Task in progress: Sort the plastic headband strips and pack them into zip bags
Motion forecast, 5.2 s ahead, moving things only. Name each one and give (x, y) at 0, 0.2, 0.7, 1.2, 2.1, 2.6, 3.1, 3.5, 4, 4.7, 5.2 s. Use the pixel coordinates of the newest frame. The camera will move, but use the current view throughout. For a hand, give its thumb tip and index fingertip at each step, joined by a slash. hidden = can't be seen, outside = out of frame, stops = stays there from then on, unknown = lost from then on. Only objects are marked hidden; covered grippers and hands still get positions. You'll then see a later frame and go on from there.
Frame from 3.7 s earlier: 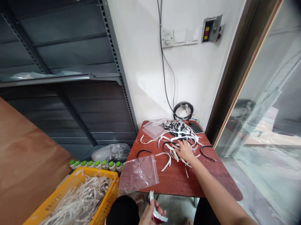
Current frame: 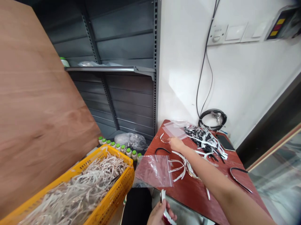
bundle of curved headband strips: (166, 210) (166, 211) (168, 214) (173, 218) (176, 218) (177, 212) (181, 201) (186, 199) (185, 201) (179, 200) (180, 202)
translucent headband strip: hidden hidden (218, 186) (218, 186) (220, 187) (219, 172) (225, 178) stops
loose pile of white headband strips: (190, 164) (190, 164) (190, 164) (199, 165) (210, 170) stops
right hand: (168, 144)/(169, 141) (166, 144)/(167, 141) (211, 150)/(208, 150) (206, 159)/(205, 158) (223, 190)/(228, 198) (225, 177)/(225, 178) (197, 217)/(192, 204) (194, 210)/(189, 207) (192, 219)/(188, 207) (188, 212)/(182, 205) (187, 210)/(186, 211)

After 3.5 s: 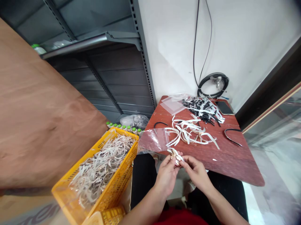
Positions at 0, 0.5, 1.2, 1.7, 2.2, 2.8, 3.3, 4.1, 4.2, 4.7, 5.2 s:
bundle of curved headband strips: (176, 156) (175, 157) (171, 158) (172, 159) (183, 152) (170, 144) (174, 151) (161, 158) (161, 157) (162, 155) (161, 153)
left hand: (175, 158)/(178, 154) (178, 158)/(178, 155) (175, 157)/(175, 155) (177, 159)/(178, 157) (168, 152)/(168, 145) (157, 152)/(159, 145) (158, 146)/(160, 145) (159, 146)/(161, 148) (161, 146)/(162, 147) stops
right hand: (181, 162)/(179, 161) (180, 168)/(178, 161) (178, 164)/(174, 161) (178, 163)/(179, 164) (184, 156)/(185, 160) (173, 144)/(173, 145) (177, 152)/(173, 150) (166, 157)/(164, 157) (165, 156)/(164, 157) (167, 155)/(165, 156) (166, 154)/(163, 150)

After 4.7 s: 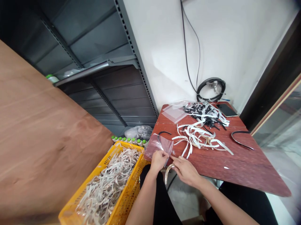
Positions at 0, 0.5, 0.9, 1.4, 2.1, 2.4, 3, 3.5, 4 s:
bundle of curved headband strips: (169, 167) (169, 165) (169, 155) (171, 155) (161, 150) (161, 148) (157, 149) (157, 149) (155, 152)
clear zip bag: (159, 147) (160, 146) (160, 145) (161, 147) (162, 150) (162, 153) (161, 154) (160, 154) (159, 156)
left hand: (168, 155)/(169, 157) (168, 155)/(167, 157) (163, 155)/(165, 156) (166, 159)/(171, 153) (172, 159)/(175, 153) (166, 155)/(169, 151) (177, 150)/(180, 148) (177, 149)/(178, 147) (174, 148)/(175, 148)
right hand: (174, 167)/(173, 168) (174, 165)/(170, 162) (173, 156)/(173, 157) (177, 153)/(176, 153) (174, 160)/(168, 158) (179, 158)/(171, 155) (187, 167)/(181, 163) (187, 168)/(182, 163) (185, 166)/(182, 159)

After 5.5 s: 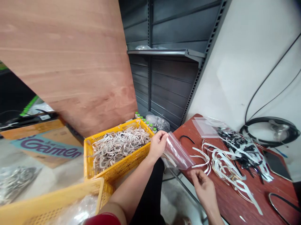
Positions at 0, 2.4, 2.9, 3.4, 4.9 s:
bundle of curved headband strips: (169, 159) (104, 198) hidden hidden hidden
clear zip bag: (176, 153) (104, 185) hidden hidden hidden
left hand: (168, 135)/(169, 138) (89, 182)/(95, 182) unknown

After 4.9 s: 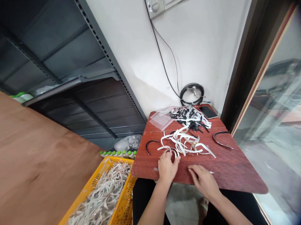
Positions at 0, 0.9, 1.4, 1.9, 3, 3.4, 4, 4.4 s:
white curved headband strip: hidden (161, 140) (158, 147) (149, 144) (140, 142) (140, 142) (145, 136) (147, 135)
white curved headband strip: hidden (168, 158) (168, 158) (168, 158) (146, 146) (139, 135) (134, 135) (133, 133)
white curved headband strip: (177, 154) (174, 166) (171, 168) stops
left hand: (177, 158)/(173, 156) (171, 167)/(173, 168) (163, 169)/(166, 167) (147, 153)/(148, 151) (135, 141)/(137, 137) (135, 141)/(138, 138) (142, 139)/(144, 135) (144, 139)/(146, 136)
right hand: (191, 171)/(188, 170) (181, 168)/(178, 165) (182, 168)/(178, 165) (181, 169)/(177, 167) (160, 143)/(160, 144) (154, 136)/(157, 135) (149, 143)/(151, 141) (150, 143)/(151, 142)

